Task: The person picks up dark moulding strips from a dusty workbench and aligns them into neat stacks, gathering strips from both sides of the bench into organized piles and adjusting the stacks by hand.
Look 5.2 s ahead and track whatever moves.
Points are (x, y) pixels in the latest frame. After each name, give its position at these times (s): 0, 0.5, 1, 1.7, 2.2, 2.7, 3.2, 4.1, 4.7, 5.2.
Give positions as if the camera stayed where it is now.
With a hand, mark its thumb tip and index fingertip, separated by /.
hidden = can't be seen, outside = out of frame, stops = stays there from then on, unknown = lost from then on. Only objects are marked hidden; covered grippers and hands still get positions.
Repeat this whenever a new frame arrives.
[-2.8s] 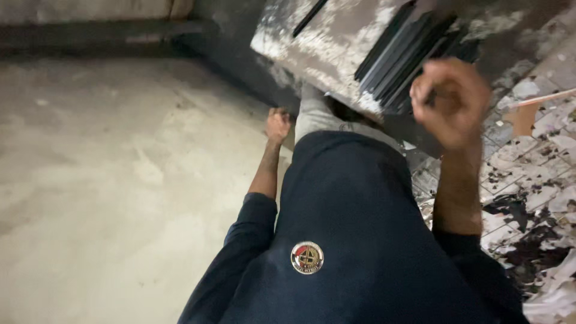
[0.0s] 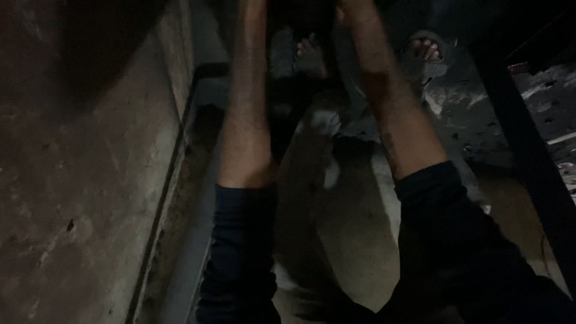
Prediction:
bundle of short dark moulding strips: hidden hidden (291, 103) outside outside outside outside outside outside outside

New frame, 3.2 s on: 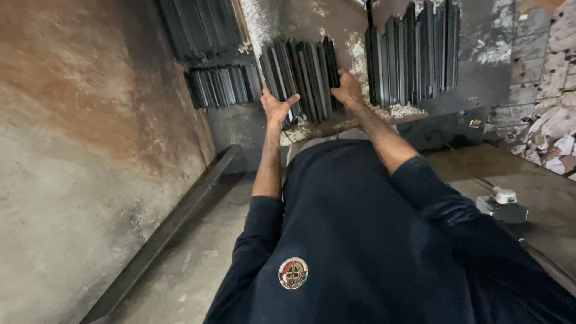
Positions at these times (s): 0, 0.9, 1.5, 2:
right hand: (325, 86)/(335, 64) (423, 63)/(438, 48) (386, 73)/(397, 52) (371, 81)/(367, 58)

